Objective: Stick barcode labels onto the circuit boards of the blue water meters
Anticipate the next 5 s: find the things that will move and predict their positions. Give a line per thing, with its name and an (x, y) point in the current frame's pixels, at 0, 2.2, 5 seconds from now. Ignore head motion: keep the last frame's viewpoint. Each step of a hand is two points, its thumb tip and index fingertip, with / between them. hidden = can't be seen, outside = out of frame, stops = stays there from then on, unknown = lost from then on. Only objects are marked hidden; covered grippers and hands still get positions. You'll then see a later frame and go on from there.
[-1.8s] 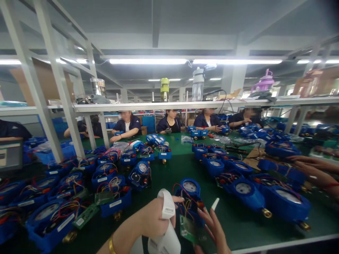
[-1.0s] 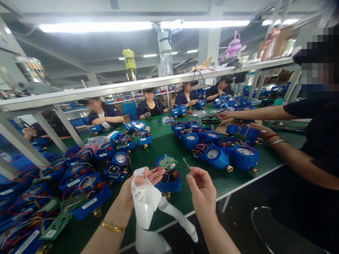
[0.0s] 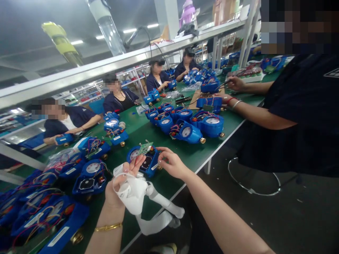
blue water meter with circuit board: (144, 159) (114, 161) (109, 163)
blue water meter with circuit board: (186, 133) (186, 133) (141, 185)
right hand: (161, 162)/(159, 163) (129, 162)/(123, 149) (158, 214)/(151, 202)

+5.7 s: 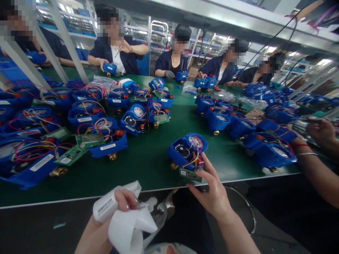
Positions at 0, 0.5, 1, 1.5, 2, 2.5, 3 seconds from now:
white barcode label strip: (127, 217) (128, 224) (132, 225) (143, 224) (155, 209) (163, 215) (153, 202)
blue water meter with circuit board: (188, 154) (187, 152) (177, 149) (181, 150) stops
left hand: (130, 213)/(123, 213) (131, 209)/(128, 211) (131, 196)/(125, 201) (137, 195)/(135, 199) (123, 192)/(120, 191) (160, 212)/(154, 205) (154, 201)/(150, 195)
right hand: (192, 180)/(196, 174) (191, 175)/(193, 171) (180, 175)/(176, 166) (158, 228)/(163, 230) (202, 230)/(187, 207) (186, 217)/(181, 198) (173, 197)/(171, 177)

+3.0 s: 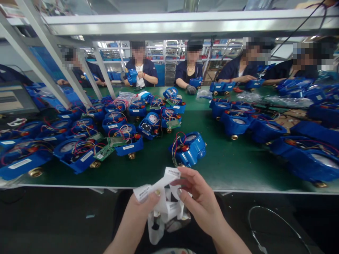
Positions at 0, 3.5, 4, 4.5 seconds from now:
blue water meter with circuit board: (189, 150) (213, 146) (217, 147) (229, 145)
small white barcode label: hidden (232, 143) (253, 141) (225, 163)
right hand: (179, 190)/(178, 173) (208, 166)/(229, 148) (239, 161)/(252, 145) (235, 166)/(229, 167)

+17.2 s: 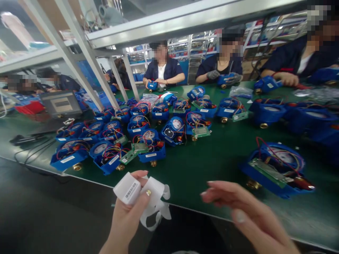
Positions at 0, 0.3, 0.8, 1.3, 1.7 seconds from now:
white barcode label strip: (144, 196) (151, 201) (160, 203) (159, 202) (166, 199)
left hand: (149, 189)/(143, 174) (156, 209)/(155, 194) (147, 196)/(146, 191) (154, 198)/(152, 193) (166, 195)/(168, 189)
right hand: (234, 212)/(216, 185) (178, 188)/(168, 171) (185, 201)/(172, 175) (189, 204)/(175, 182) (188, 204)/(179, 185)

